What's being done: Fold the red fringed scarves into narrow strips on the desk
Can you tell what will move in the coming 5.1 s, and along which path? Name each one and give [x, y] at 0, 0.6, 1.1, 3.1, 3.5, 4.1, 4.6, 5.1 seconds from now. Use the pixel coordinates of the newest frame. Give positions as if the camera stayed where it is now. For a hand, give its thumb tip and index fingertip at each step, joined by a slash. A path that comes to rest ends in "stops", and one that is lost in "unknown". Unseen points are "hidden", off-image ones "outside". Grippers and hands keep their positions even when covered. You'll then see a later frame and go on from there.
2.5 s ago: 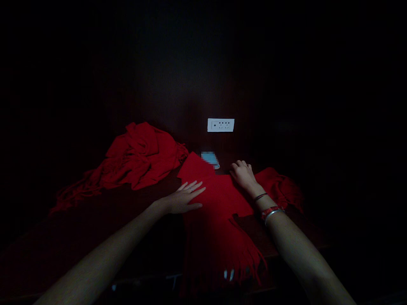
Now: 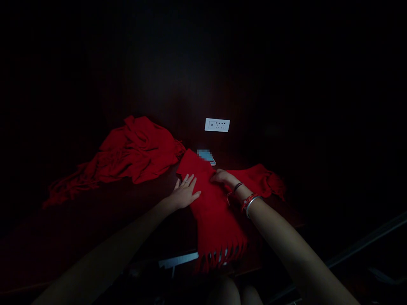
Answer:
red fringed scarf: [214, 202] [213, 200] [212, 200] [205, 183] [203, 187] [201, 189] [189, 195] [185, 199]
left hand: [200, 192]/[196, 179] [197, 185]/[190, 174] [191, 178]/[182, 166] [122, 157]/[131, 148] unknown

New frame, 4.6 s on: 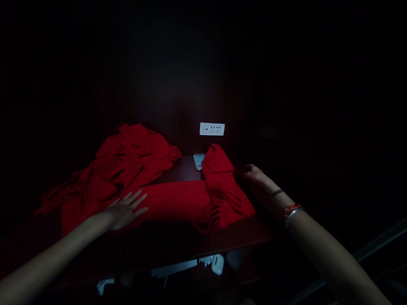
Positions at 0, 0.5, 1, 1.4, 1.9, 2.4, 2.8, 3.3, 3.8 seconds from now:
red fringed scarf: [181, 202] [176, 205] [178, 205] [177, 206] [173, 204] [173, 198] [180, 193] [174, 197] [184, 193]
left hand: [137, 215]/[145, 210] [186, 205]/[184, 191] [164, 203]/[169, 195] [163, 208]/[164, 194] [194, 199]/[191, 187] [171, 191]/[171, 185] [179, 198]/[176, 187] [202, 193]/[193, 181] [168, 195]/[166, 187]
right hand: [244, 174]/[246, 165] [210, 187]/[208, 183] [225, 172]/[227, 167] [239, 181]/[237, 177] [213, 189]/[213, 184] [240, 174]/[239, 166] [236, 183]/[231, 180] [219, 184]/[220, 169] [267, 181]/[262, 178]

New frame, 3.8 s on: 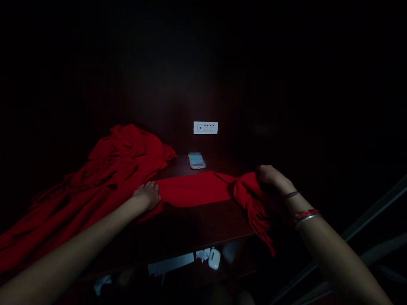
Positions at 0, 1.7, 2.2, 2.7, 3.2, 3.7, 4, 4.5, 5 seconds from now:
red fringed scarf: [179, 191] [181, 187] [185, 182] [190, 179] [185, 189] [192, 190] [189, 185] [190, 190] [193, 196]
left hand: [164, 194]/[162, 185] [176, 191]/[171, 178] [176, 189]/[169, 178] [195, 185]/[189, 175] [189, 178]/[191, 178] [195, 193]/[201, 188] [195, 203]/[203, 193] [175, 190]/[184, 184] [183, 203]/[191, 186]
right hand: [260, 176]/[255, 173] [244, 174]/[243, 173] [260, 134]/[255, 134] [250, 130]/[247, 132] [191, 206]/[186, 205] [205, 172]/[205, 166] [203, 169]/[203, 167] [211, 158]/[213, 156] [215, 195]/[214, 189]

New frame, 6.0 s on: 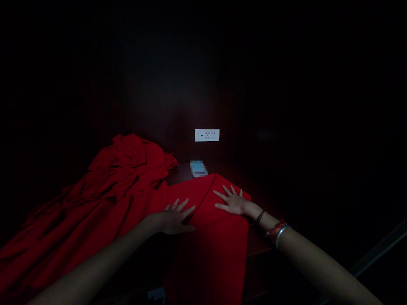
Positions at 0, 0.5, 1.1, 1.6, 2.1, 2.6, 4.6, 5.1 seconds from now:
red fringed scarf: [197, 208] [204, 201] [205, 192] [203, 195] [209, 203] [209, 203] [205, 203] [208, 195]
left hand: [197, 229]/[195, 205] [199, 204]/[198, 194] [202, 203]/[200, 189] [209, 206]/[208, 193] [209, 202]/[211, 196] [209, 195]/[208, 197] [206, 211]/[205, 198] [203, 209]/[208, 198]
right hand: [216, 204]/[215, 190] [216, 198]/[214, 186] [224, 167]/[219, 163] [215, 173]/[215, 172] [220, 193]/[220, 185] [235, 184]/[234, 183] [213, 179]/[214, 176] [227, 166]/[225, 166]

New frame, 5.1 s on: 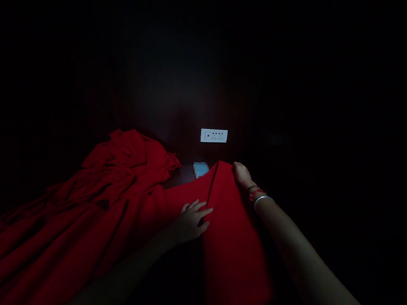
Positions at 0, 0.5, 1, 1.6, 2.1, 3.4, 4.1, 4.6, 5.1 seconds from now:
red fringed scarf: [213, 203] [213, 211] [212, 217] [212, 215] [210, 210] [209, 209] [209, 208] [208, 218] [201, 226]
left hand: [208, 222]/[213, 209] [210, 219]/[211, 207] [205, 218]/[210, 218] [207, 216]/[211, 208] [202, 216]/[210, 211] [201, 230]/[209, 213] [194, 226]/[209, 212] [188, 239]/[210, 226] [166, 261]/[161, 286]
right hand: [234, 171]/[232, 171] [223, 187]/[222, 181] [219, 194]/[216, 186] [225, 185]/[221, 184] [229, 180]/[228, 179] unknown

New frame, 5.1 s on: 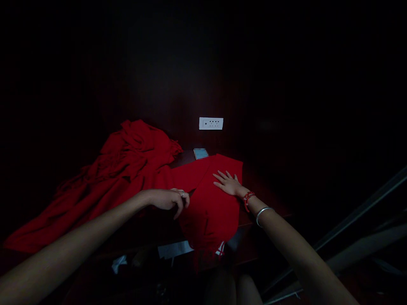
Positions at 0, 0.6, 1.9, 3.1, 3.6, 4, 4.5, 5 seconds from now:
red fringed scarf: [200, 188] [199, 188] [203, 187] [206, 186] [203, 186] [186, 185] [179, 182] [187, 178]
left hand: [178, 208]/[176, 220] [175, 231]/[198, 205] unknown

